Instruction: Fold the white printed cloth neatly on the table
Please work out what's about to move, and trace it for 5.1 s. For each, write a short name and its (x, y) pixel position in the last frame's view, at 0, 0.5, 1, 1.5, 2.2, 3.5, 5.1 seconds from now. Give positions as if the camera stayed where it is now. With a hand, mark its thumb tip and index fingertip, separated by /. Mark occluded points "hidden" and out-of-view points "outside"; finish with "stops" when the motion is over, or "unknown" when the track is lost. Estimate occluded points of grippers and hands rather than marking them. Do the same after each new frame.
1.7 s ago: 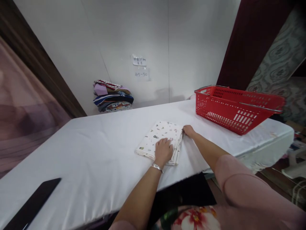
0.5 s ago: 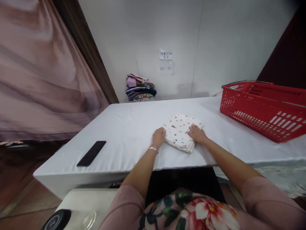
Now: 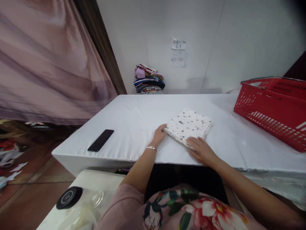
left hand: (165, 132)/(167, 125) (164, 131)/(168, 126) (163, 131)/(168, 126) (163, 131)/(168, 126) (182, 140)/(183, 134) (182, 145)/(184, 137) (175, 142)/(177, 133)
right hand: (190, 150)/(186, 141) (198, 144)/(188, 139) (195, 139)/(189, 135) (195, 146)/(187, 144) (193, 149)/(186, 141) (177, 121)/(178, 115) unknown

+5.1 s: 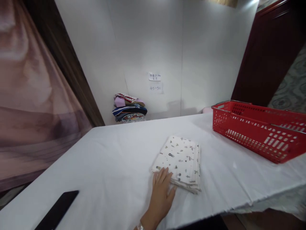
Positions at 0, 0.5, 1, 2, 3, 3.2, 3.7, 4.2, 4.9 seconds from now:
left hand: (171, 188)/(172, 174) (172, 177)/(171, 167) (163, 168)/(164, 162) (161, 172)/(158, 164) (167, 170)/(166, 163) stops

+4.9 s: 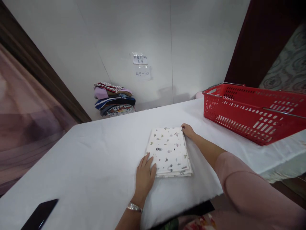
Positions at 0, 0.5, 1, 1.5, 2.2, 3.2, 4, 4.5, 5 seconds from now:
left hand: (154, 165)/(154, 158) (154, 165)/(154, 158) (155, 165)/(155, 158) (179, 175)/(178, 167) (187, 168)/(188, 167) (191, 178)/(190, 174) (193, 176)/(192, 174) (190, 174)/(189, 173) (189, 176)/(189, 176)
right hand: (183, 129)/(181, 129) (185, 128)/(182, 125) (180, 138)/(179, 134) (193, 150)/(191, 149) (194, 151)/(192, 149) (194, 151)/(191, 149) (194, 151)/(191, 149) (194, 165)/(191, 159) (196, 170)/(193, 168)

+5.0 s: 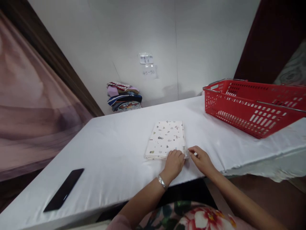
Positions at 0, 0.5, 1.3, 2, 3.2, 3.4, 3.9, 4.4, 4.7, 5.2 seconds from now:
white printed cloth: (166, 139) (168, 140) (167, 141) (166, 140) (171, 142) (171, 142) (171, 142) (161, 137) (160, 136) (159, 135)
left hand: (184, 159)/(184, 159) (161, 161)/(163, 154) (147, 157)/(149, 152) (165, 150)/(163, 142) (164, 133)/(162, 128) (165, 133)/(162, 129) (160, 123)/(157, 124) (149, 124)/(144, 125) (160, 137)/(156, 132) (159, 138)/(157, 132)
right hand: (189, 153)/(187, 152) (183, 165)/(176, 156) (185, 162)/(175, 158) (172, 158)/(167, 150) (170, 128)/(176, 123) (173, 128)/(178, 123) (172, 128)/(177, 123) (165, 130)/(168, 124) unknown

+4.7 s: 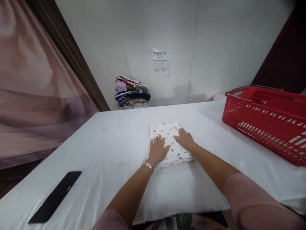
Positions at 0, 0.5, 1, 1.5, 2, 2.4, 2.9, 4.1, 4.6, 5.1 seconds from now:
left hand: (169, 145)/(165, 137) (168, 146)/(166, 139) (160, 149)/(160, 146) (159, 166)/(160, 158) (155, 169)/(158, 161) (166, 152)/(162, 144) (166, 153)/(162, 145) (163, 137)/(160, 132) (162, 136)/(158, 132) (154, 145)/(148, 138)

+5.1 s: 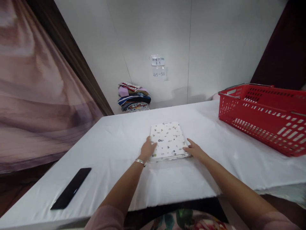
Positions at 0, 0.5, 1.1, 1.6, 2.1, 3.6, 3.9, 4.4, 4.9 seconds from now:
white printed cloth: (168, 140) (163, 140) (164, 140) (164, 142) (164, 144) stops
left hand: (154, 142)/(149, 136) (174, 161)/(172, 150) (176, 161)/(176, 153) (176, 162)/(176, 153) (175, 159)/(175, 155) (175, 157)/(176, 158) stops
right hand: (183, 148)/(186, 139) (188, 143)/(187, 139) (187, 150)/(182, 145) (185, 156)/(185, 155) (179, 162)/(180, 164) (180, 163)/(182, 167) (177, 163)/(178, 169) (177, 161)/(177, 165) (177, 161)/(178, 165)

